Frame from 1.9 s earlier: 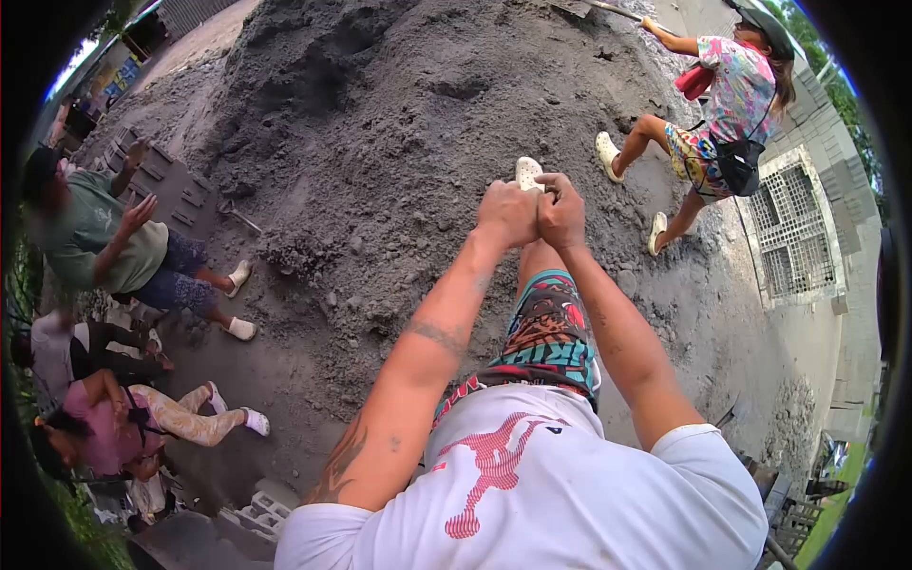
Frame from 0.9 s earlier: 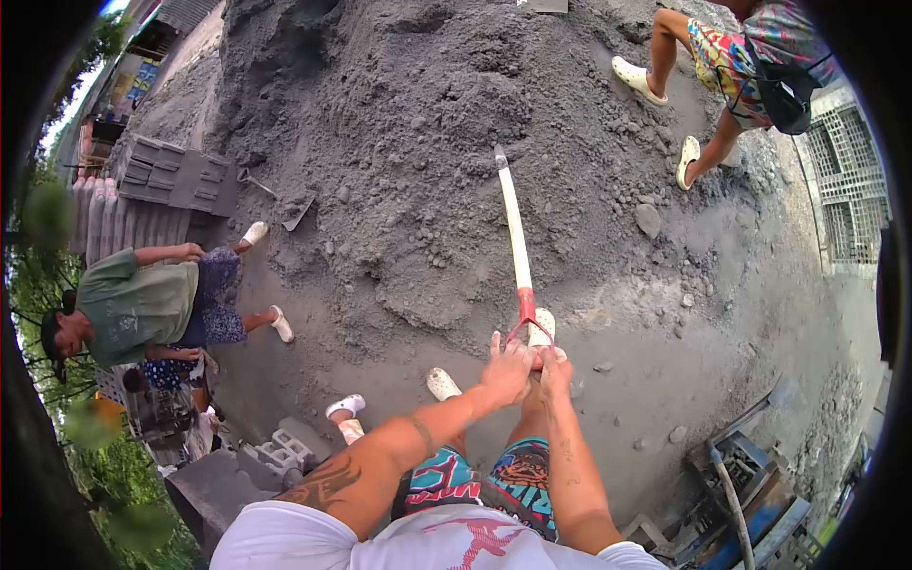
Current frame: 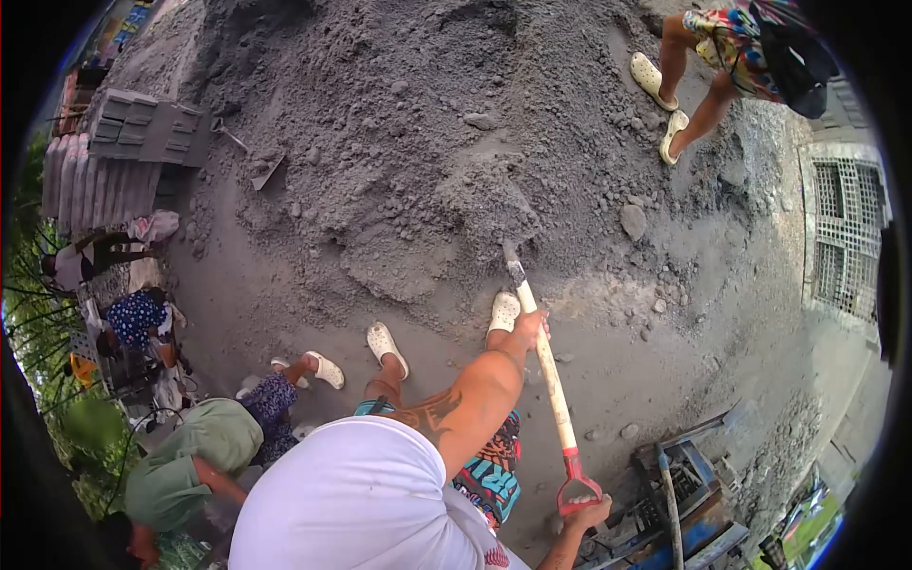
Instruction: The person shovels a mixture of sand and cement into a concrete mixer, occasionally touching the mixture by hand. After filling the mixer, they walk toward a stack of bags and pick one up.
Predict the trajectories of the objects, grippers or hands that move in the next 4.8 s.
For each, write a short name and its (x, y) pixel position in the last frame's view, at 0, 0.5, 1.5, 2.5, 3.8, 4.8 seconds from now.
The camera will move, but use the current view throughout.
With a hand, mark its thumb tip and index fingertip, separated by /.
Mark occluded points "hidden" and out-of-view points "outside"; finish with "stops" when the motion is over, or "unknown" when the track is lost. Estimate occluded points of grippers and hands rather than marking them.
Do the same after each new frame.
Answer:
shovel with wooden shaft and red D-handle: (544, 356) (318, 336) (171, 472) (185, 433) (166, 420) (198, 430)
left hand: (548, 311)/(545, 316) (343, 322)/(347, 329) (163, 447)/(168, 442) (185, 502)/(185, 499) (178, 466)/(173, 450) (325, 507)/(338, 500)
right hand: (608, 496)/(596, 498) (512, 442)/(499, 455) (185, 472)/(194, 461) (159, 424)/(164, 419) (157, 417)/(161, 417) (175, 429)/(177, 407)

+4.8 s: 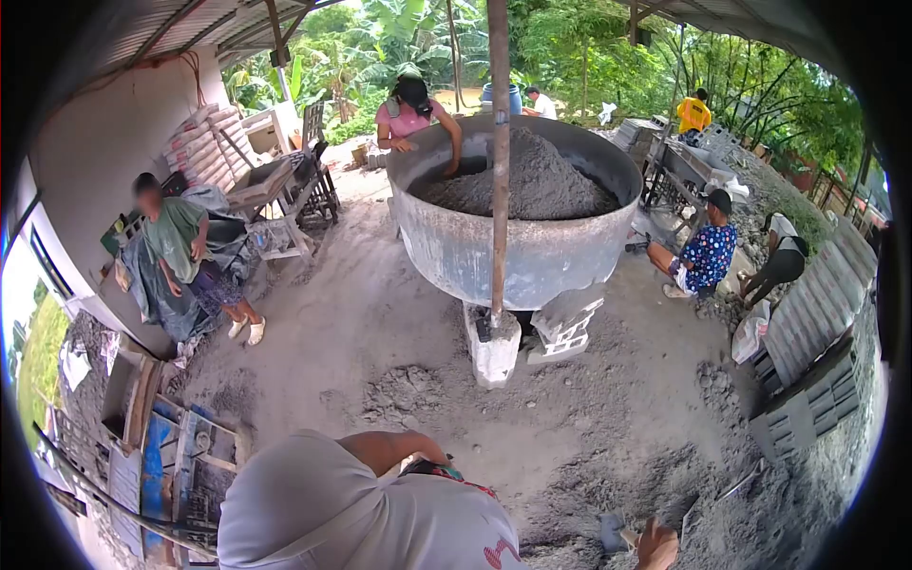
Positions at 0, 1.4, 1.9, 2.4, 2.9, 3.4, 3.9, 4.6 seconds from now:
shovel with wooden shaft and red D-handle: (626, 537) hidden hidden (465, 349) (484, 377) (473, 383) (477, 410) (490, 433)

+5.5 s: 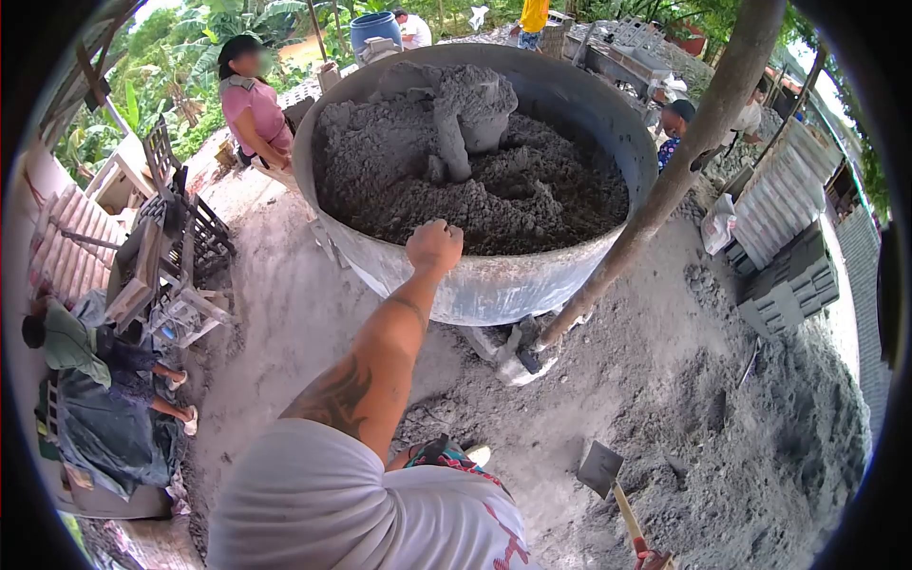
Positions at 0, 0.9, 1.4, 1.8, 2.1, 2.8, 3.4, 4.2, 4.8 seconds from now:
shovel with wooden shaft and red D-handle: (623, 503) (619, 493) (623, 492) (628, 491) (629, 490) (621, 512) (601, 509) (612, 484) (703, 464)
left hand: (456, 231)/(446, 232) (451, 229)/(428, 203) (453, 226)/(430, 198) (455, 225)/(438, 207) (457, 229)/(441, 224) (455, 238)/(439, 237) (460, 237)/(444, 240) (462, 237)/(450, 242) (710, 205)/(677, 162)
right hand: (647, 555)/(656, 554) (661, 536)/(664, 537) (683, 518)/(669, 525) (685, 519)/(670, 529) (687, 519)/(672, 528) (652, 556)/(653, 560) (622, 551)/(599, 556) (637, 504)/(632, 513) (721, 436)/(717, 447)

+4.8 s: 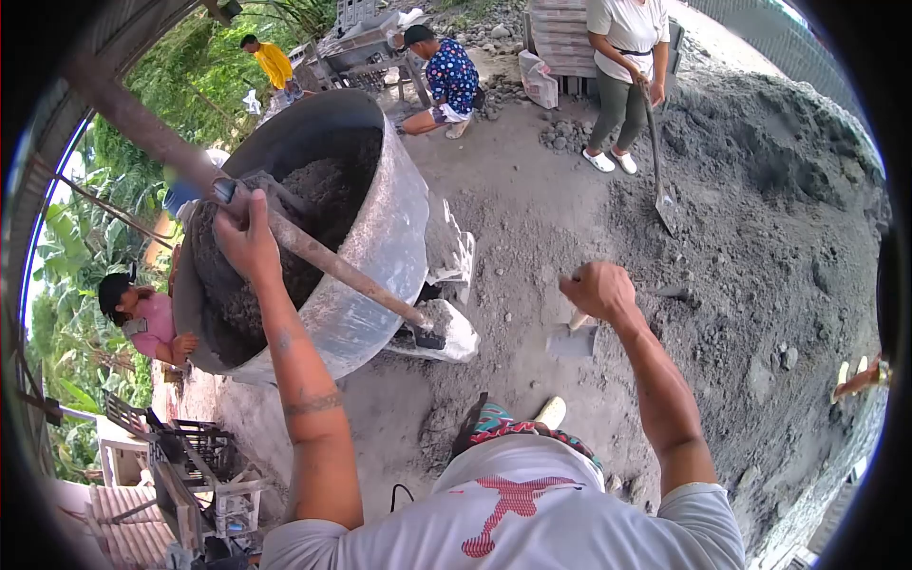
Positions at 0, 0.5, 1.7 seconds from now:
shovel with wooden shaft and red D-handle: (577, 322) (467, 253) hidden
left hand: (262, 193)/(236, 196) (265, 195)/(244, 214) (536, 104)/(531, 111)
right hand: (567, 282)/(585, 292) (427, 241)/(440, 239) (593, 110)/(593, 117)

